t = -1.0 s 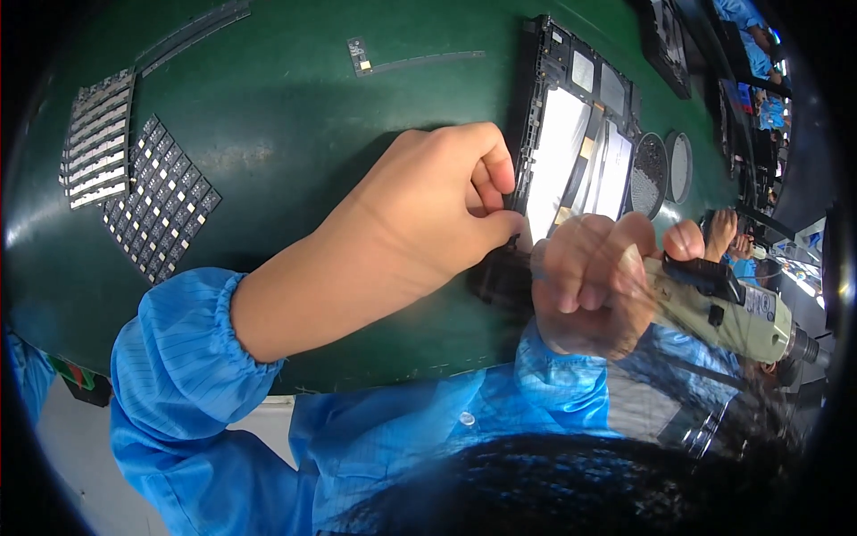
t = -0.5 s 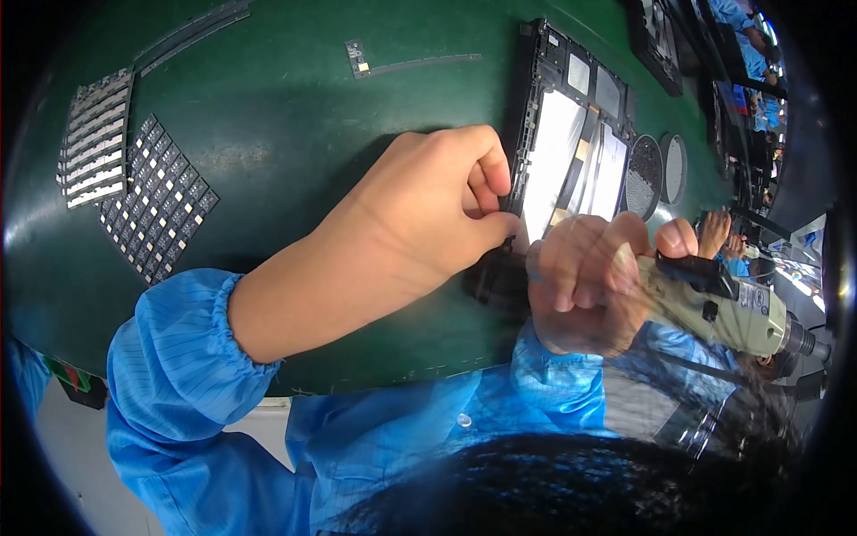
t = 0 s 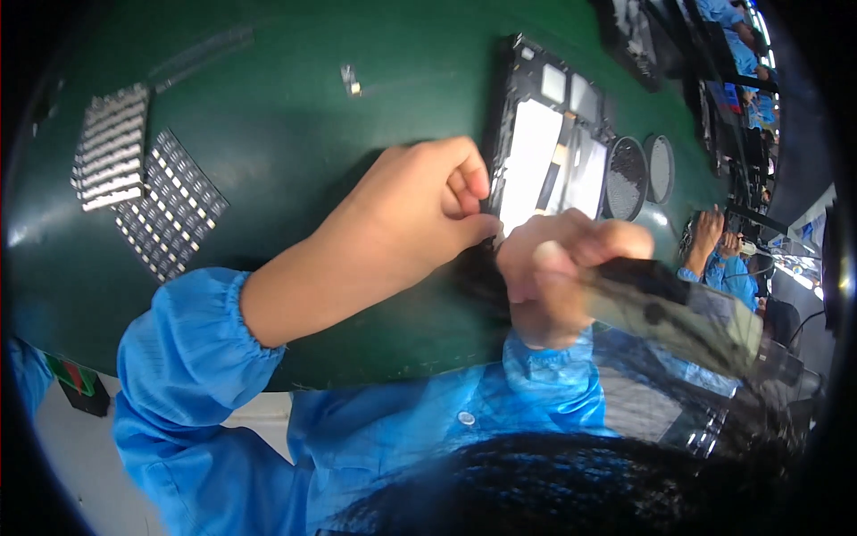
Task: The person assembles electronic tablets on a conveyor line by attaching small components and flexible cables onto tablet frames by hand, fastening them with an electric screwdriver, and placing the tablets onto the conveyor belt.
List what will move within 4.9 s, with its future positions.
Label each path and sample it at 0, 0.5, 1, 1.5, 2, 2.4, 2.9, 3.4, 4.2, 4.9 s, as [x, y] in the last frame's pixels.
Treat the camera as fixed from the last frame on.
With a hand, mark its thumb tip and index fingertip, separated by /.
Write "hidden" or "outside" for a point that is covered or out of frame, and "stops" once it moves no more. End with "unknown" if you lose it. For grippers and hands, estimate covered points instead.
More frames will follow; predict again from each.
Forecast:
electric screwdriver: [659, 314] [632, 259] [733, 264] [724, 257] [713, 231] [711, 224] [712, 229] [714, 254] [713, 256] [722, 261]
black tablet frame with silver panels: [549, 158] [549, 158] [501, 118] outside outside stops
black tablet frame with silver panels: [632, 35] [632, 35] [632, 35] [632, 35] [629, 24] [624, 52] [572, 131] [551, 126] stops
clear plastic backing strip: [314, 91] [314, 91] [314, 91] [314, 91] [314, 91] [314, 91] [314, 91] [332, 94] [362, 101] hidden
small flex cable component: [351, 80] [351, 80] [351, 80] [351, 80] [351, 80] [351, 80] [351, 80] [336, 91] [311, 110] [472, 124]
left hand: [485, 228]/[477, 200] [397, 118]/[402, 89] [518, 255]/[528, 201] outside [609, 31]/[610, 2] [593, 63]/[603, 38] [495, 212]/[524, 171] [399, 169]/[395, 103] [325, 115]/[310, 94] [477, 128]/[480, 105]
right hand: [538, 248]/[590, 243] [535, 245]/[552, 244] [715, 231]/[723, 218] [704, 223]/[710, 209] [681, 202]/[691, 186] [676, 197]/[683, 181] [674, 197]/[683, 186] [688, 226]/[696, 202] [680, 234]/[689, 205] [690, 226]/[696, 200]

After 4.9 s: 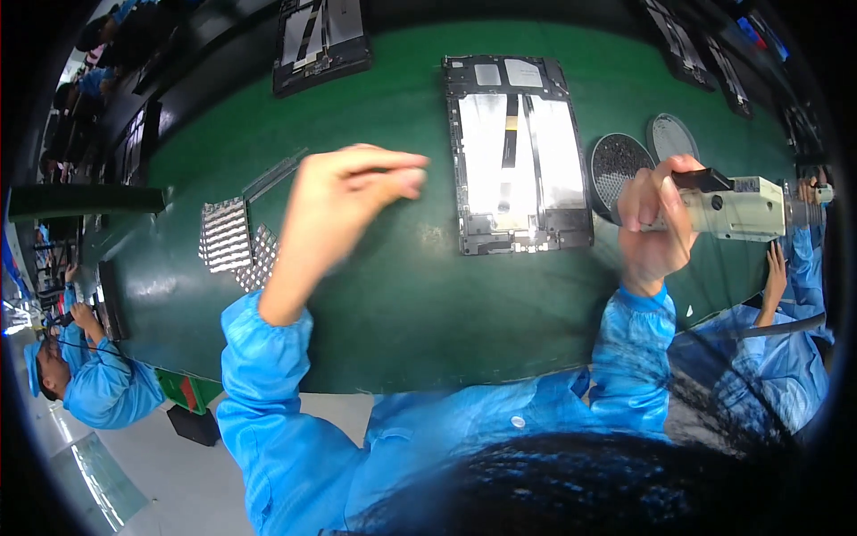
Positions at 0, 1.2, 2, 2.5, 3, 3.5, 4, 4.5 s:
electric screwdriver: [730, 210] [587, 149] [574, 150] [551, 153] [720, 228] [732, 232] [722, 218] [746, 224]
small flex cable component: [418, 177] [479, 213] [481, 215] [467, 215] [455, 215] [441, 221] [439, 224] [475, 210]
left hand: [413, 181]/[420, 161] [463, 212]/[451, 185] [463, 217]/[452, 186] [463, 214]/[448, 186] [453, 215]/[438, 185] [445, 213]/[435, 182] [443, 216]/[435, 186] [465, 210]/[453, 183]
right hand: [670, 184]/[669, 151] [483, 138]/[500, 104] [475, 139]/[491, 114] [439, 158]/[462, 139] [624, 186]/[655, 149] [673, 197]/[691, 183] [659, 186]/[676, 172] [685, 190]/[704, 153]

